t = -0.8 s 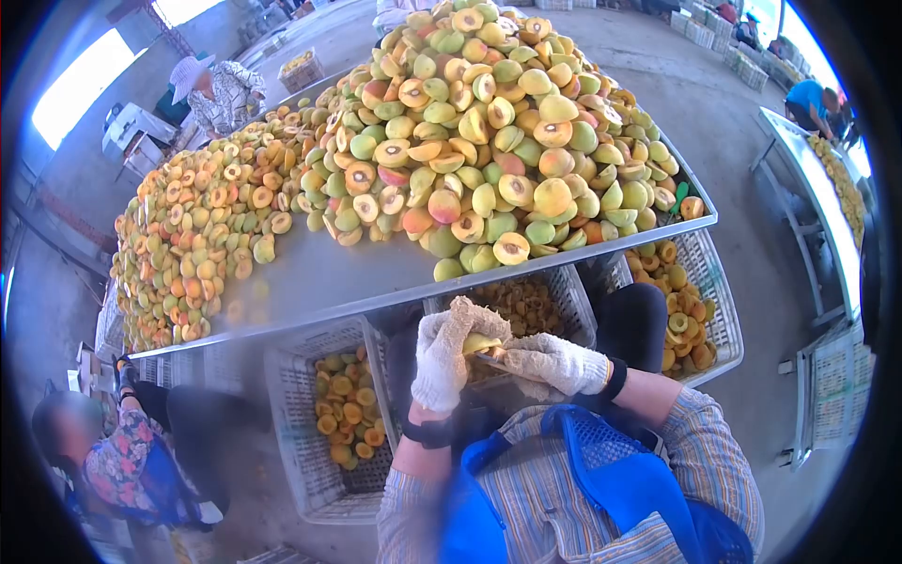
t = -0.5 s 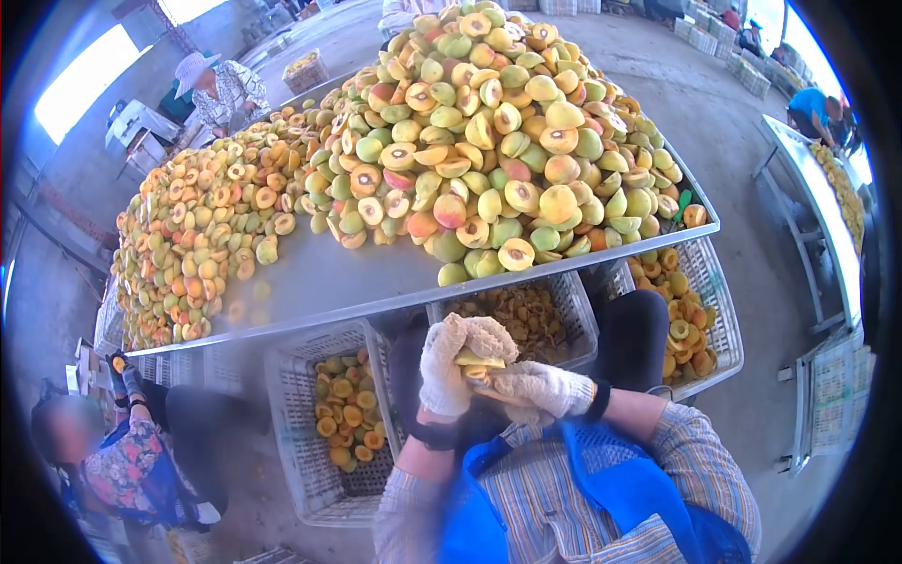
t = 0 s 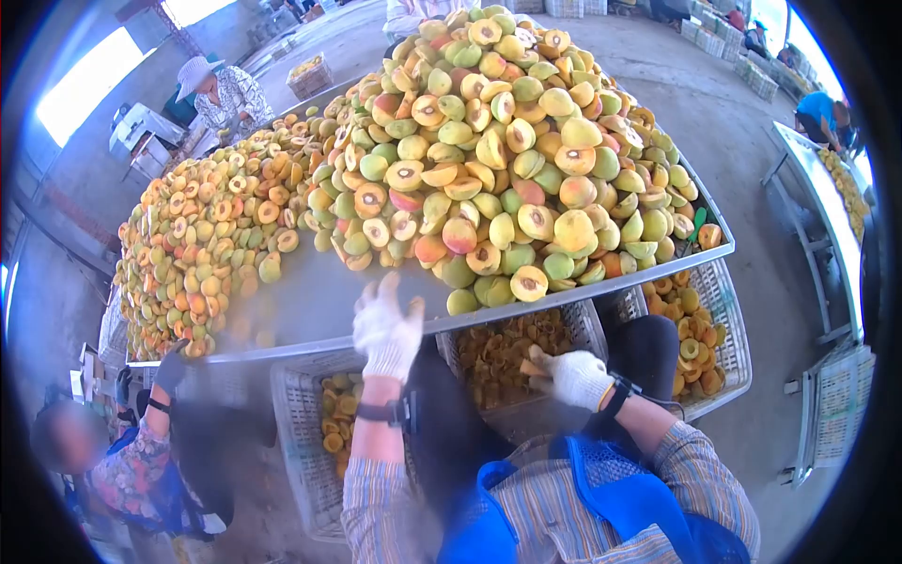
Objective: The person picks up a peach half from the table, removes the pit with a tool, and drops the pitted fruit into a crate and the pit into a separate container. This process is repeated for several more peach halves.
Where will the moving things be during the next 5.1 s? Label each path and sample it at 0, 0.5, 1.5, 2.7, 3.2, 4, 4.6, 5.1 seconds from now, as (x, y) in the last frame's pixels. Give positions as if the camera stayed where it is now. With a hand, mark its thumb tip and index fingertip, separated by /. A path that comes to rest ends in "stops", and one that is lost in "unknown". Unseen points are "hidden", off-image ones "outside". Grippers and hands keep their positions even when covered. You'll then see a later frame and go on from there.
pitting tool: (536, 367) (523, 370) (480, 375) (524, 361) (520, 370) (529, 383) (518, 341) (531, 353)
orange peach half: (430, 250) (423, 254) (459, 370) hidden hidden hidden hidden hidden
yellow peach half: hidden hidden hidden hidden hidden (407, 215) (439, 299) (511, 347)
left hand: (413, 303)/(390, 279) (414, 270)/(406, 263) (422, 349)/(451, 339) (427, 186)/(397, 165) (439, 239)/(418, 219) (412, 218)/(393, 197) (398, 278)/(434, 276) (472, 329)/(507, 312)
right hand: (534, 384)/(533, 354) (523, 392)/(518, 358) (483, 395)/(485, 369) (528, 377)/(523, 354) (528, 385)/(520, 361) (534, 401)/(524, 367) (521, 369)/(524, 325) (536, 375)/(539, 337)

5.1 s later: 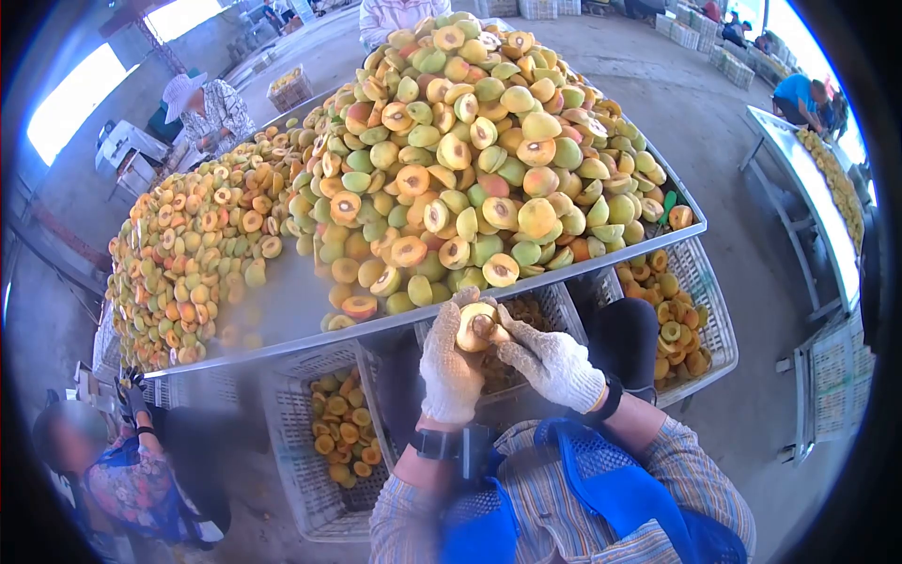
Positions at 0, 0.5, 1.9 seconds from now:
pitting tool: (498, 331) (501, 346) (520, 339)
left hand: (437, 309)/(471, 293) (440, 317)/(476, 313) (319, 352)/(307, 359)
right hand: (503, 352)/(505, 318) (505, 366)/(500, 339) (525, 358)/(528, 321)

